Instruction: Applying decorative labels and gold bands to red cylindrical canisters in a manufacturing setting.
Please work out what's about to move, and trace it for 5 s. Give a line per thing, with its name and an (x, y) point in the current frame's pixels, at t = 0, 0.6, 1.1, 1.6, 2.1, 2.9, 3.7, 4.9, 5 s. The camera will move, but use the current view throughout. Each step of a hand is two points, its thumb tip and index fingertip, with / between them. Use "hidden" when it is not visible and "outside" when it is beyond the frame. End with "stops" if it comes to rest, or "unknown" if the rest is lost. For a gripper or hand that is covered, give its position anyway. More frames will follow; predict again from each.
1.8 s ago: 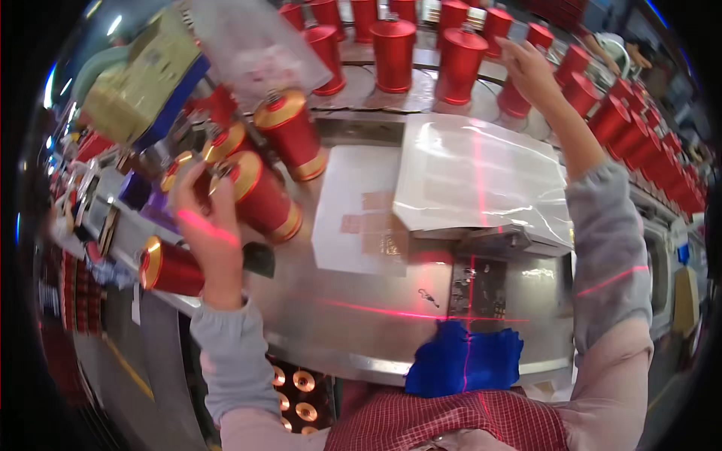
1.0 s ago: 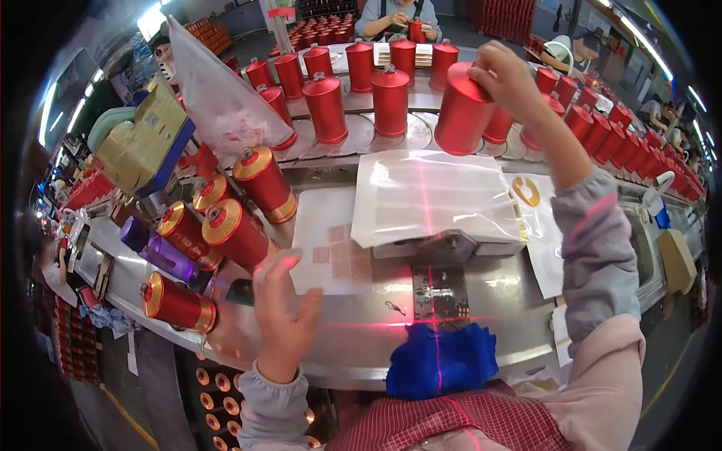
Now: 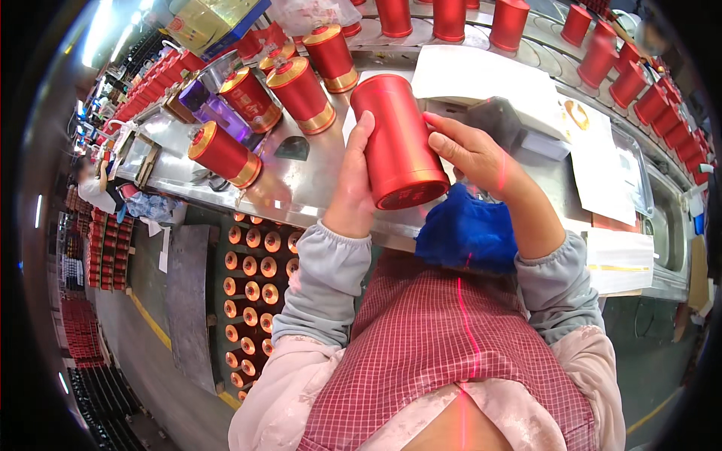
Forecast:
red cylindrical canister: (398, 141) (408, 166) (402, 178) stops
white translucent cover sheet: (487, 85) (487, 85) (487, 85) (457, 71) (458, 67) (458, 67) (507, 88) (660, 311) (633, 343)
left hand: (363, 112)/(395, 112) (406, 201)/(372, 136) (367, 118)/(381, 115) (417, 113)/(420, 114) (424, 117)/(427, 117) (423, 114)/(423, 118) (421, 120)/(427, 119) (321, 169)/(328, 154) (310, 173)/(321, 156)
right hand: (429, 134)/(424, 114) (428, 209)/(450, 134) (484, 194)/(469, 161) (462, 88)/(452, 84) (438, 109)/(438, 103) (433, 110)/(430, 101) (530, 58)/(533, 56) (658, 321)/(660, 316) (629, 360)/(630, 357)

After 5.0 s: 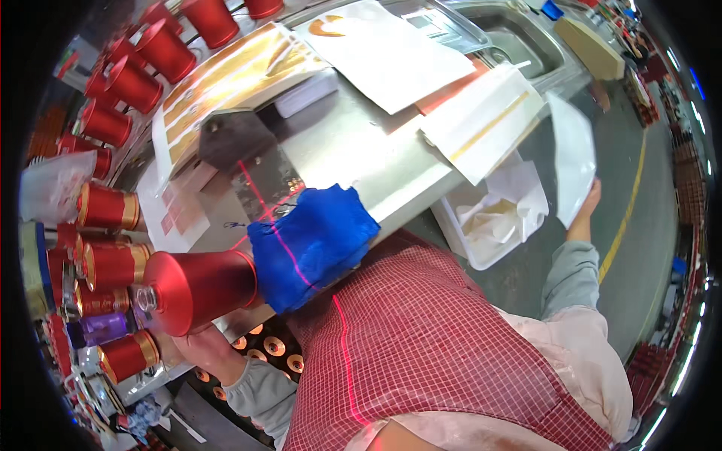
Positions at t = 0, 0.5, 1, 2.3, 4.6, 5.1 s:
white translucent cover sheet: (573, 156) (508, 199) stops
dark green scraper: hidden (483, 232) (392, 265) (361, 271) (367, 265) (366, 268)
left hand: (169, 322)/(164, 299) (215, 401)/(219, 378) (387, 282)/(386, 266) (350, 279)/(351, 254) (354, 274)/(356, 247) (355, 279)/(359, 253)
right hand: (583, 174)/(582, 170) (483, 223)/(474, 216) (408, 275)/(381, 244) (401, 227)/(392, 228) (466, 232)/(452, 204) (456, 274)/(454, 266)

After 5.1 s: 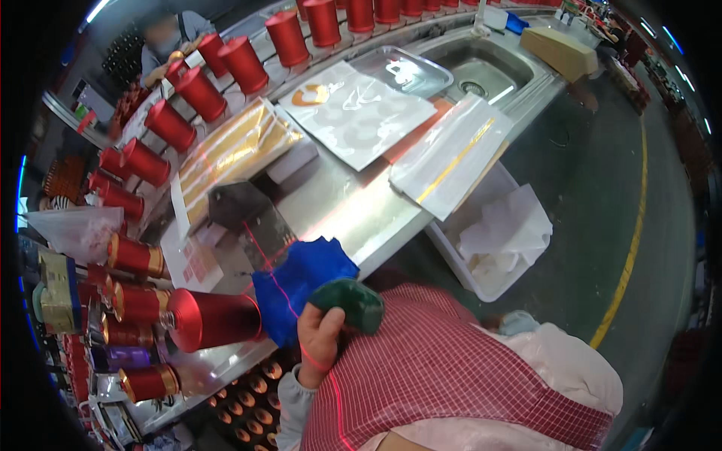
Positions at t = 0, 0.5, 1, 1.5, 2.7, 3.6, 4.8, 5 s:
dark green scraper: (349, 303) (361, 302) (370, 303) (364, 297) (363, 291) (365, 292) (352, 297) (345, 301)
left hand: (339, 313)/(342, 291) (345, 311)/(351, 290) (359, 310)/(366, 290) (351, 307)/(360, 284) (353, 299)/(361, 277) (355, 302)/(363, 277) (345, 312)/(355, 292) (341, 314)/(340, 307)
right hand: (466, 310)/(464, 302) (499, 262)/(466, 240) (448, 298)/(443, 288) (477, 253)/(472, 255) (432, 276)/(424, 259) (636, 348)/(607, 354) (505, 265)/(493, 136) (357, 334)/(317, 259)

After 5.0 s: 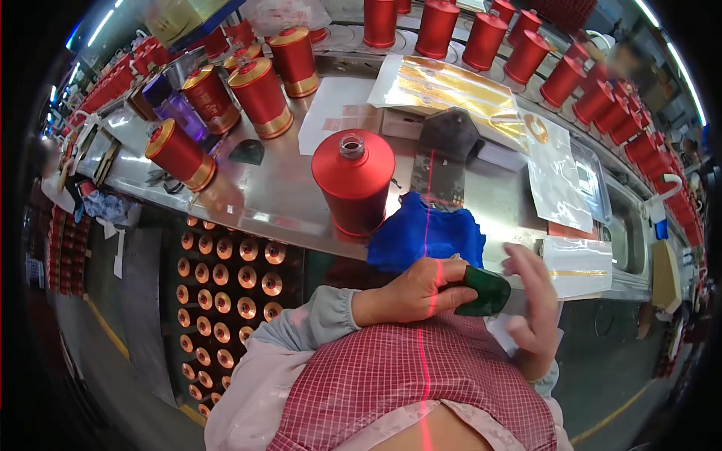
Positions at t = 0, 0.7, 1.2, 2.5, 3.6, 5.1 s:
red cylindrical canister: (354, 180) (354, 180) (358, 188) (350, 184) (376, 181) (382, 175)
gold ring-shaped label: (537, 127) (537, 127) (566, 153) (560, 149) (366, 163) (383, 167)
left hand: (470, 297)/(472, 291) (333, 167)/(314, 122) (323, 178)/(318, 149) (340, 182)/(331, 150) (356, 214)/(351, 137) (368, 173)/(363, 128)
right hand: (501, 327)/(513, 252) (566, 160)/(552, 143) (578, 165)/(576, 162) (563, 162)/(574, 173) (405, 148)/(417, 159) (414, 163)/(407, 144)

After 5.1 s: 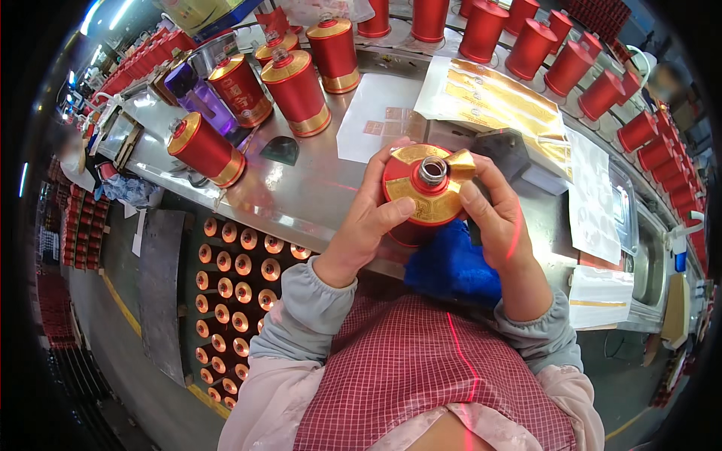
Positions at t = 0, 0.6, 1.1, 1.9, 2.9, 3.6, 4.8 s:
left hand: (415, 199)/(407, 141) (418, 200)/(409, 139) (414, 199)/(408, 139) (414, 195)/(410, 139) (416, 196)/(409, 141) (409, 183)/(413, 142) (450, 241)/(451, 227)

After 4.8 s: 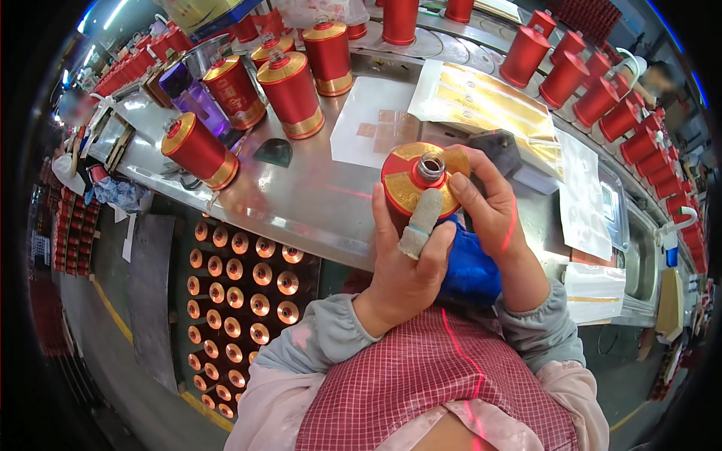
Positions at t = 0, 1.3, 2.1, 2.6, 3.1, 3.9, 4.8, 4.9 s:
red cylindrical canister: (421, 189) (426, 185) (411, 189) (411, 190) (414, 185) (414, 189) (396, 192) (396, 193)
gold ring-shaped label: (423, 186) (428, 184) (413, 188) (413, 187) (417, 182) (415, 184) (398, 184) (398, 185)
left hand: (445, 240)/(447, 226) (430, 205)/(385, 152) (440, 208)/(369, 155) (432, 208)/(366, 152) (421, 208)/(369, 142) (430, 207)/(370, 148) (400, 207)/(369, 147) (400, 204)/(367, 148)
right hand: (451, 182)/(447, 158) (449, 189)/(451, 165) (442, 200)/(446, 175) (441, 180)/(439, 160) (439, 175)/(442, 163) (437, 152)/(431, 144) (431, 239)/(428, 187) (431, 240)/(428, 188)

